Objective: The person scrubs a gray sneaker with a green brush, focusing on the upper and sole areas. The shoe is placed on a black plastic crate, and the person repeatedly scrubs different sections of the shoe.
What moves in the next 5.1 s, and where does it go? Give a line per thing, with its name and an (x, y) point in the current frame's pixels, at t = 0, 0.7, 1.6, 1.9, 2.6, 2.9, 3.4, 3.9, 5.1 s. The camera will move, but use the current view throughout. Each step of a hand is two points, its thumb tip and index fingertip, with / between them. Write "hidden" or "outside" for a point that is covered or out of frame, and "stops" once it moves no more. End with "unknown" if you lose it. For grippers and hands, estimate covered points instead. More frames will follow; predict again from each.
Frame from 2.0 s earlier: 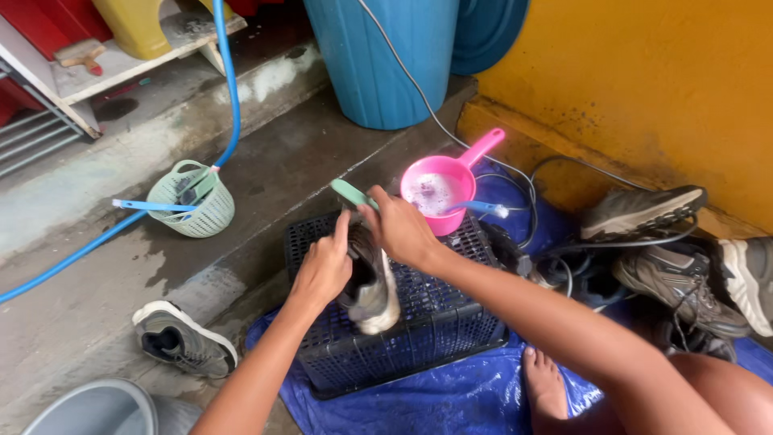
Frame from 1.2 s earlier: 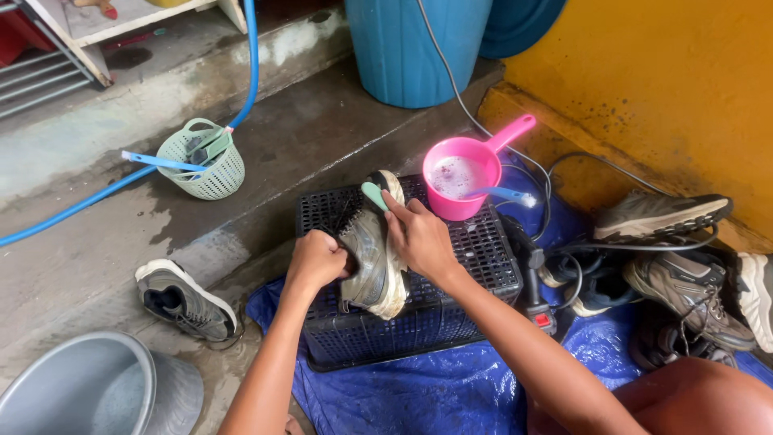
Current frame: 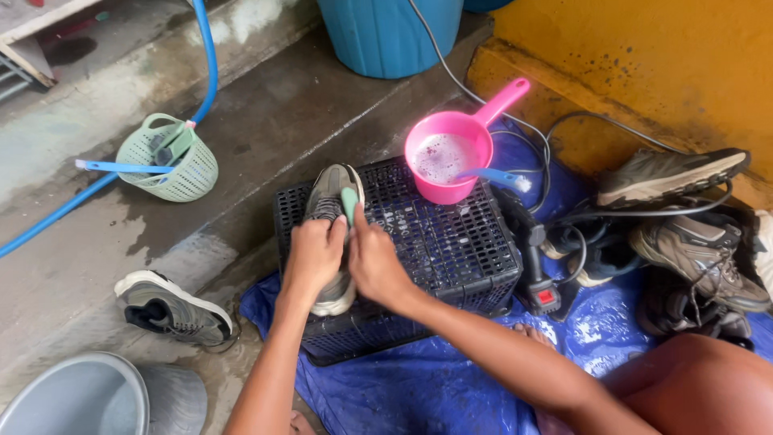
gray sneaker with white sole: (335, 237) (336, 247) (350, 247) stops
light green scrub brush: (350, 207) (353, 209) (357, 243) (353, 242) (352, 231) (359, 229) (360, 245) (358, 228) (360, 193)
left hand: (342, 222)/(333, 247) (328, 239)/(342, 225) (339, 231)/(337, 193) (345, 263)/(347, 209) (357, 260)/(343, 231) (357, 252)/(340, 232) (357, 254)/(338, 236) (359, 252)/(333, 239) (359, 246)/(334, 237)
right hand: (354, 231)/(357, 205) (362, 233)/(363, 207) (365, 272)/(368, 242) (367, 263)/(363, 233) (355, 251)/(361, 233) (365, 254)/(371, 233) (370, 276)/(374, 245) (374, 253)/(370, 223) (367, 216)/(365, 191)

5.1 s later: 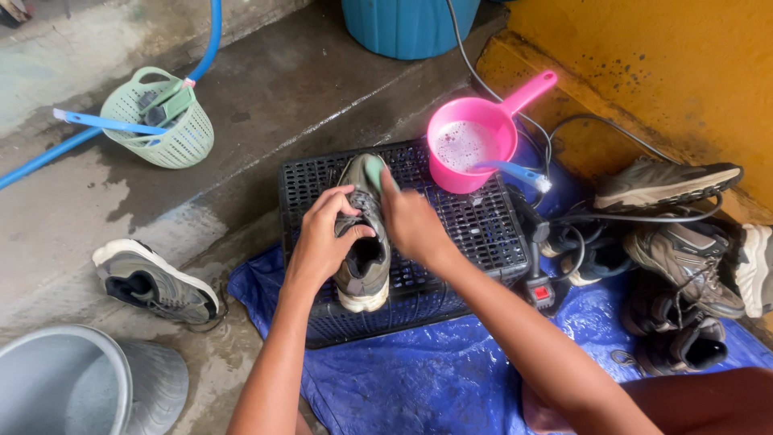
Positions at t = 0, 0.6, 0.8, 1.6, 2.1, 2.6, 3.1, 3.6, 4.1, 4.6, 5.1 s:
light green scrub brush: (377, 174) (387, 208) (378, 165) (378, 210) (378, 228) (373, 214) (377, 195) (381, 183) (381, 172) (377, 184) (385, 175)
left hand: (377, 229)/(350, 217) (360, 206)/(363, 201) (361, 205)/(376, 201) (365, 224)/(363, 181) (357, 230)/(358, 179) (357, 228)/(359, 179) (359, 224)/(359, 178) (357, 219)/(357, 176) (359, 219)/(356, 176) (376, 222)/(377, 186) (374, 218)/(365, 185)
right hand: (383, 199)/(381, 172) (394, 235)/(390, 207) (387, 192)/(386, 162) (390, 236)/(382, 209) (391, 253)/(385, 224) (385, 242)/(383, 213) (385, 217)/(384, 191) (391, 207)/(391, 180) (387, 193)/(390, 168) (384, 204)/(385, 176) (391, 193)/(393, 168)

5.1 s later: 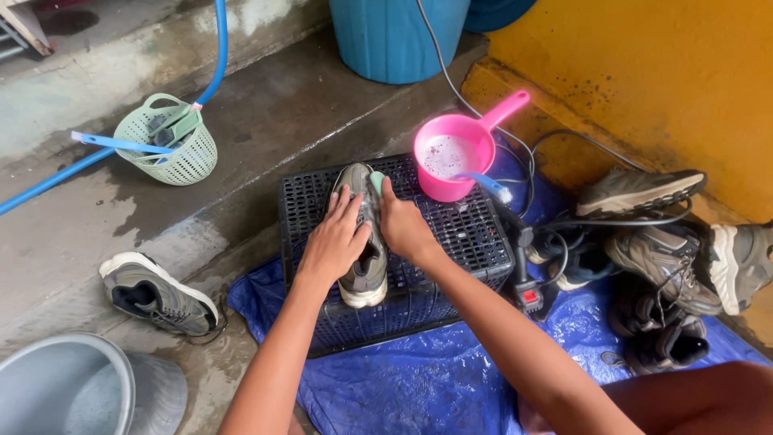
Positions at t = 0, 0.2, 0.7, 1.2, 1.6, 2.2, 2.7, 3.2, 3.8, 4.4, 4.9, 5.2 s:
gray sneaker with white sole: (362, 236) (358, 234) (328, 242) (328, 243) (330, 243) (330, 240) (326, 240) (326, 241) (327, 245) (330, 242) stops
light green scrub brush: (379, 186) (364, 208) (329, 203) (329, 203) (332, 207) (327, 201) (340, 211) (336, 215) (342, 230) (340, 214) (341, 207) (347, 233)
left hand: (369, 224)/(361, 195) (361, 223)/(330, 193) (322, 236)/(305, 203) (327, 236)/(315, 200) (331, 236)/(318, 198) (332, 234)/(320, 197) (325, 248)/(268, 206) (329, 256)/(289, 209) (342, 257)/(326, 215) (345, 240)/(326, 211) (340, 234)/(327, 215) (336, 235)/(326, 214)
right hand: (384, 202)/(386, 180) (367, 226)/(372, 206) (337, 219)/(336, 199) (336, 218)/(332, 208) (343, 220)/(335, 210) (335, 213)/(332, 200) (350, 227)/(348, 207) (347, 221)/(340, 208) (353, 248)/(348, 230) (351, 228)/(346, 212) (348, 221)/(345, 204) (354, 253)/(352, 232)

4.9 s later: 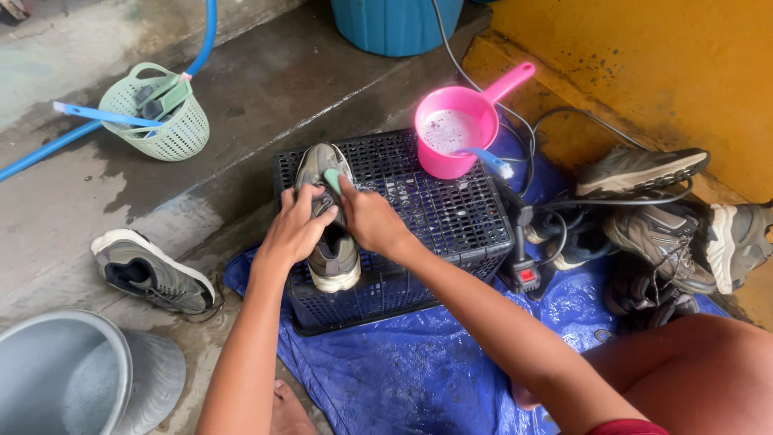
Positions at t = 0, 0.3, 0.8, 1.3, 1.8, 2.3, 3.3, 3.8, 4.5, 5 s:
light green scrub brush: (336, 184) (343, 210) (345, 211) (344, 216) (345, 216) (340, 209) (343, 183) (333, 181) (339, 201) (349, 192)
left hand: (335, 211)/(322, 193) (331, 212)/(321, 191) (334, 214)/(319, 168) (324, 217)/(311, 173) (322, 206)/(312, 175) (322, 235)/(310, 177) (338, 217)/(329, 212) (338, 216)/(330, 203) (339, 219)/(332, 205) (348, 214)/(335, 208)
right hand: (344, 198)/(340, 181) (350, 230)/(348, 209) (354, 235)/(350, 212) (358, 240)/(350, 213) (357, 227)/(349, 216) (346, 220)/(342, 206) (349, 199)/(347, 184) (340, 190)/(337, 181) (351, 221)/(347, 203) (364, 211)/(353, 194)

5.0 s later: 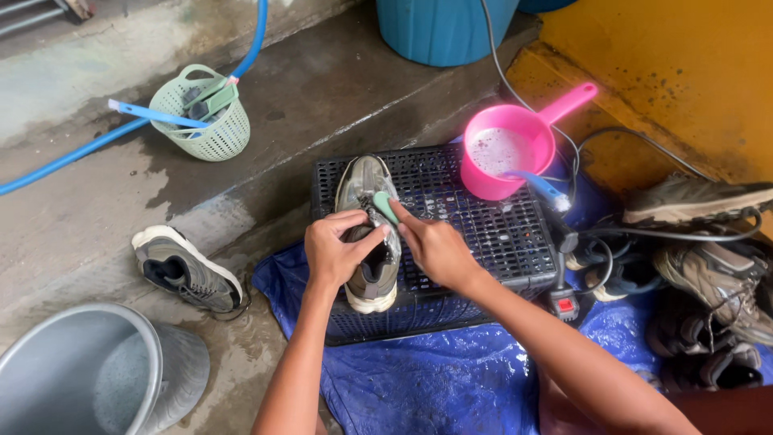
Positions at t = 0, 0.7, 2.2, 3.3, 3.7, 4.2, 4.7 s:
light green scrub brush: (386, 208) (367, 160) (362, 190) (363, 150) (376, 176) (384, 181) (399, 186)
left hand: (386, 232)/(372, 223) (385, 231)/(368, 214) (379, 232)/(364, 228) (378, 230)/(359, 229) (377, 233)/(355, 230) stops
right hand: (401, 229)/(390, 209) (376, 176)/(366, 151) (376, 205)/(364, 194) (373, 165)/(368, 147) (385, 192)/(380, 171) (396, 201)/(389, 176) (406, 204)/(401, 184)

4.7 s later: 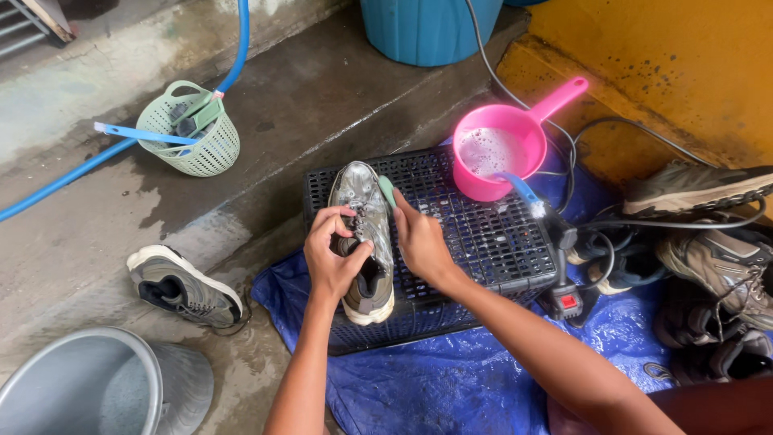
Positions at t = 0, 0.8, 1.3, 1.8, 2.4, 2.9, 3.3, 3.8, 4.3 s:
light green scrub brush: (389, 192) (367, 167) (377, 166) (376, 159) (366, 211) (366, 229) (360, 203) (359, 205) (369, 195)
left hand: (367, 243)/(345, 244) (366, 243)/(344, 243) (366, 242)/(345, 243) (366, 242)/(344, 243) (367, 239)/(340, 222) (360, 242)/(342, 203) stops
right hand: (397, 211)/(391, 190) (373, 182)/(368, 166) (379, 181)/(372, 166) (380, 177)/(376, 161) (374, 230)/(365, 212) (374, 247)/(361, 231) (373, 218)/(365, 207) (376, 219)/(364, 203) (386, 216)/(379, 189)

